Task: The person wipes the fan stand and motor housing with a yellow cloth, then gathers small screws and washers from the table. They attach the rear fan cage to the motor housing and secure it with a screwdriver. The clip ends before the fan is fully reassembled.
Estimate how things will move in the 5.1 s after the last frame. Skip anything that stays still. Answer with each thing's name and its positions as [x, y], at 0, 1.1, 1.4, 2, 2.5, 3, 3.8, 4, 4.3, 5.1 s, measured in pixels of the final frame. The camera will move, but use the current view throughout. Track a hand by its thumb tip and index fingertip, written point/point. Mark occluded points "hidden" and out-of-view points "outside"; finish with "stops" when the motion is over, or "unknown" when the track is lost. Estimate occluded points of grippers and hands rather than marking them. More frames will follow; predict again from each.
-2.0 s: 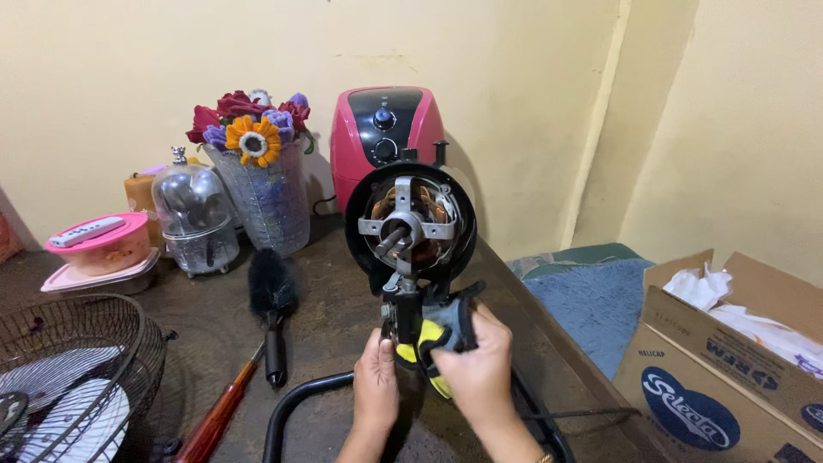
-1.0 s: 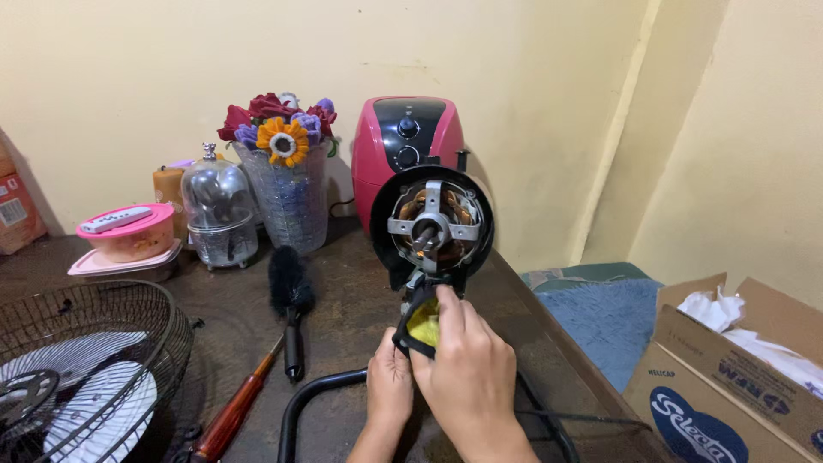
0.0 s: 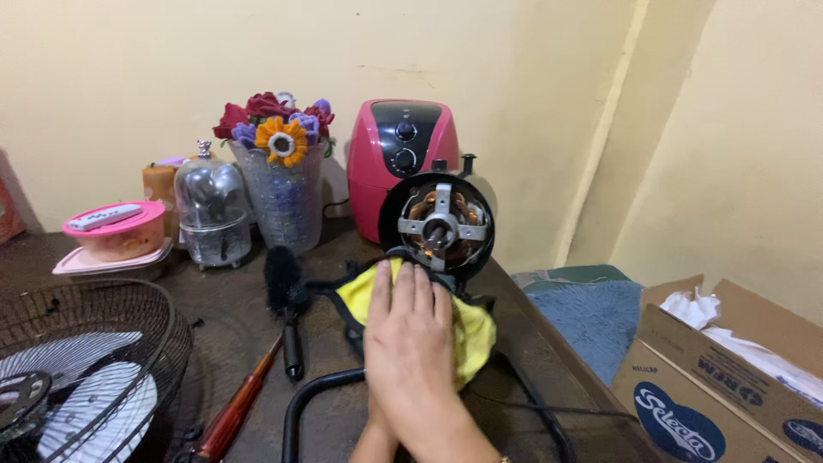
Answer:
yellow and grey cloth: [411, 315] [469, 356] [527, 387] [503, 450] [506, 353] [493, 345] outside [336, 408] [315, 455] [447, 459]
left hand: [422, 353]/[417, 327] [415, 341]/[416, 343] [413, 338]/[412, 335] [411, 343]/[413, 341] [408, 342]/[413, 339] [410, 337]/[419, 338] [363, 380]/[355, 358] [287, 363]/[298, 349] [254, 372]/[281, 357] [323, 415]/[334, 377]
right hand: [389, 311]/[394, 262] [467, 371]/[454, 351] [548, 379]/[524, 370] outside [504, 378]/[497, 375] [471, 351]/[474, 341] outside [361, 412]/[355, 374] outside outside

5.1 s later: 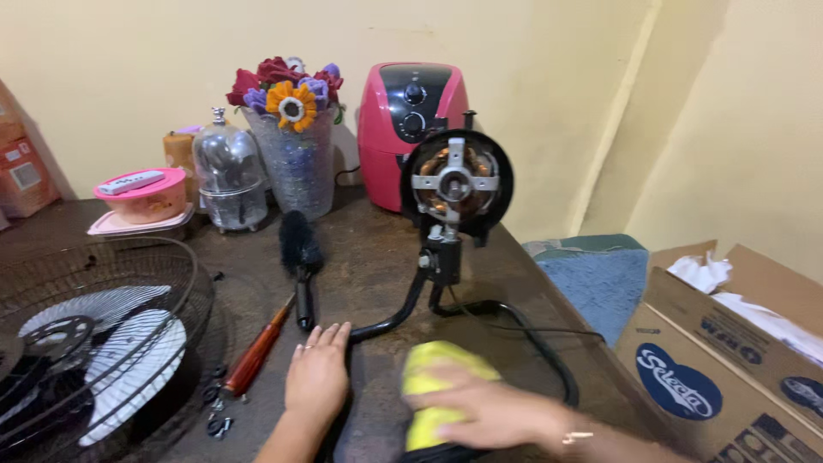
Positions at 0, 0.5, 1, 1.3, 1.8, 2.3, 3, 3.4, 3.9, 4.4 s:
yellow and grey cloth: [444, 386] [473, 355] [478, 396] stops
black plastic locking ring: hidden hidden hidden outside outside outside [173, 453] [184, 455] stops
black rubber washer: hidden hidden hidden outside outside [343, 346] [294, 424] stops
left hand: [333, 353]/[343, 320] [327, 348]/[343, 315] [302, 338]/[305, 302] [196, 413]/[206, 376] outside outside/[211, 429] outside/[159, 418] outside/[173, 416] outside/[175, 419] outside/[181, 437]
right hand: [444, 434]/[414, 401] [456, 378]/[451, 336] [353, 341]/[385, 347] [302, 392]/[318, 379] outside [354, 351]/[342, 354] [287, 438]/[288, 403] [257, 418]/[249, 406] [269, 411]/[251, 402] [256, 389]/[236, 377]

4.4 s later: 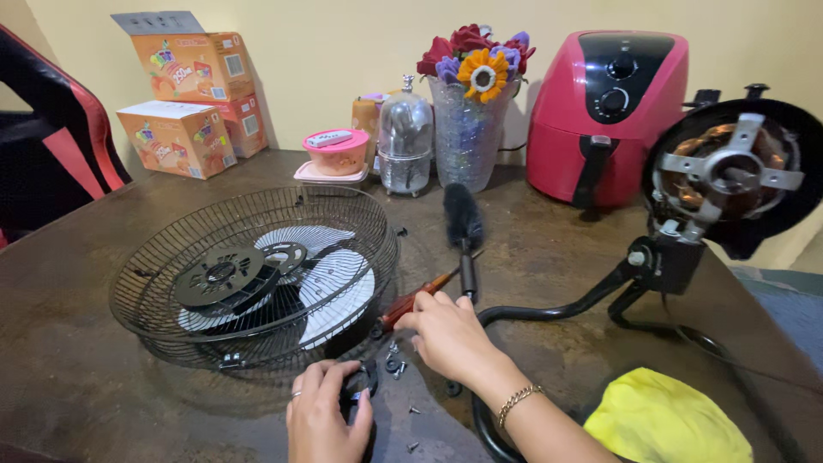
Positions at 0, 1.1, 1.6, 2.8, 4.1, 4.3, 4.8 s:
black plastic locking ring: [359, 381] [381, 390] [376, 403] [376, 384] stops
small silver screw: hidden hidden hidden hidden hidden [466, 333] [434, 364]
small silver screw: hidden [417, 398] [434, 365] [453, 355] stops
left hand: [364, 396]/[354, 366] [392, 389]/[389, 372] [390, 400]/[388, 388] [416, 421]/[412, 392] [383, 368]/[383, 354] [389, 373]/[387, 357] [385, 367]/[383, 354]
right hand: [416, 345]/[400, 329] [426, 411]/[423, 400] [439, 375]/[441, 367] [464, 356]/[464, 351] [447, 342]/[453, 343] [464, 319]/[463, 322] [434, 358]/[437, 356]

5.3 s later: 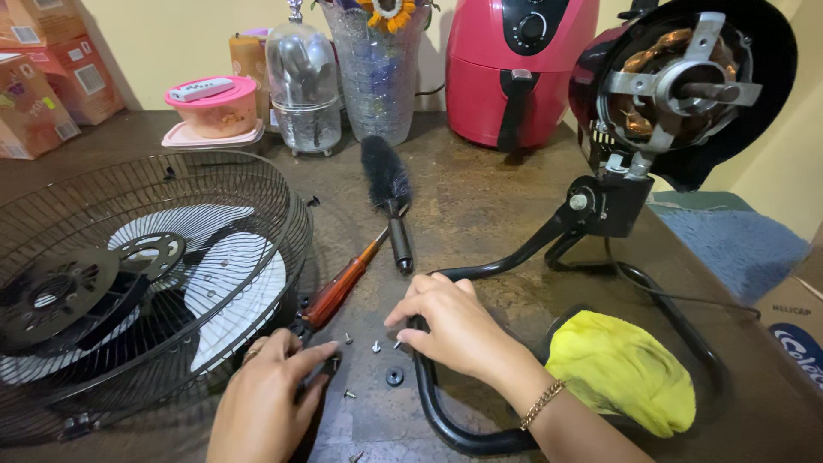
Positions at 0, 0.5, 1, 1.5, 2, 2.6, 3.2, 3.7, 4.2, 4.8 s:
small silver screw: [397, 343] [362, 349] [323, 355] [327, 348] [325, 349] [305, 357] [306, 356] [306, 358] [301, 358] [309, 359]
left hand: [327, 383]/[335, 342] [329, 379]/[326, 349] [319, 363]/[327, 336] [312, 352]/[319, 341] [310, 358]/[316, 334] [293, 370]/[289, 360] [294, 367]/[287, 356] [298, 360]/[288, 359] [297, 360]/[290, 353] [298, 358]/[307, 357]
right hand: [404, 344]/[395, 331] [401, 345]/[403, 345] [334, 356]/[337, 352] [352, 378]/[361, 360] [395, 326]/[394, 319] [366, 310]/[361, 309] [367, 314]/[364, 311] [340, 332]/[332, 321] [351, 285]/[351, 280] [341, 367]/[332, 356]

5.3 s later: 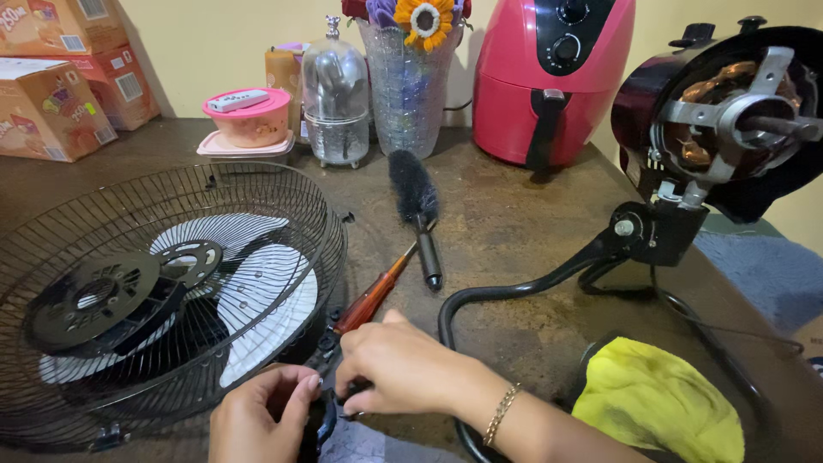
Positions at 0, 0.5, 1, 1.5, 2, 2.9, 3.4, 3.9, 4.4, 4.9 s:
red-handled screwdriver: [370, 298] [370, 298] [370, 298] [351, 317] [368, 280] [388, 271] stops
small silver screw: [318, 379] [316, 376] [316, 379] [318, 374] [315, 374] [321, 372] [334, 378] [346, 385] [359, 392] [357, 388]
left hand: [315, 375]/[309, 378] [312, 374]/[305, 375] [312, 378]/[308, 383] [314, 373]/[307, 373] [311, 372]/[302, 370] [315, 371]/[310, 367] [334, 388]/[332, 377] [326, 380]/[326, 362] [346, 400]/[345, 355] [355, 402]/[347, 353]
right hand: [354, 416]/[352, 401] [349, 416]/[355, 407] [414, 332]/[422, 337] [367, 323]/[349, 308] [380, 281]/[372, 276] [339, 339]/[327, 333] [419, 341]/[421, 333] [424, 368]/[416, 358] [390, 388]/[378, 361] [404, 377]/[403, 369]

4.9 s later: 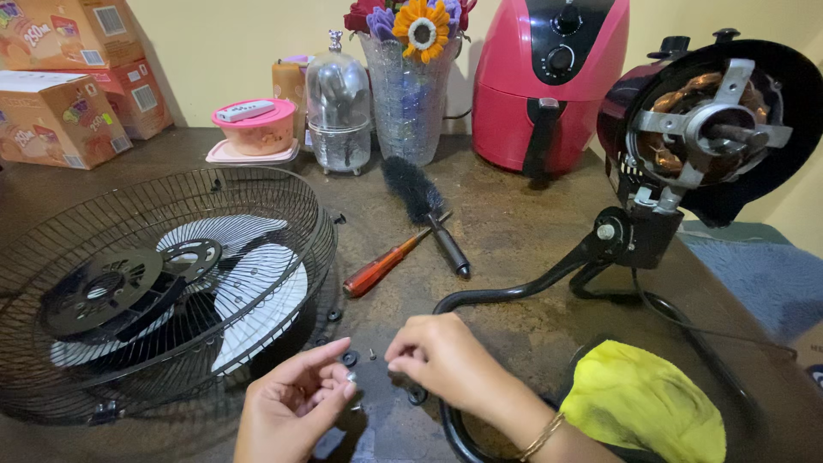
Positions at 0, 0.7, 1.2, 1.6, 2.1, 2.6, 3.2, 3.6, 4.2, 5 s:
black plastic locking ring: [314, 410] [314, 410] [314, 410] [314, 410] [314, 410] [314, 410] hidden hidden hidden [295, 411]
small silver screw: [391, 370] [480, 363] [482, 360] [482, 360] [482, 360] [482, 360] [482, 360] [482, 360] [482, 360] hidden
small silver screw: [351, 377] [320, 362] [319, 361] [319, 362] [312, 370] [329, 370] [385, 387] [511, 343] [507, 369] hidden
small silver screw: [343, 387] [343, 387] [343, 387] [401, 348] [480, 378] [484, 377] [489, 376] [492, 376] hidden hidden
small silver screw: [356, 408] [356, 408] [356, 408] [356, 408] [356, 408] [356, 408] hidden hidden [373, 401] [434, 419]
left hand: [348, 390]/[343, 345] [320, 377]/[316, 348] [317, 372]/[311, 344] [312, 375]/[312, 353] [309, 380]/[309, 360] [318, 388]/[304, 362] [343, 395]/[337, 343] [353, 429]/[355, 406] [366, 409]/[364, 395] outside/[355, 459]
right hand: [394, 367]/[393, 359] [479, 359]/[484, 355] [359, 400]/[374, 383] [415, 361]/[415, 353] [487, 379]/[485, 367] [451, 378]/[451, 357] [397, 395]/[386, 382] [509, 347]/[512, 343] [460, 389]/[461, 350] [441, 433]/[437, 413]

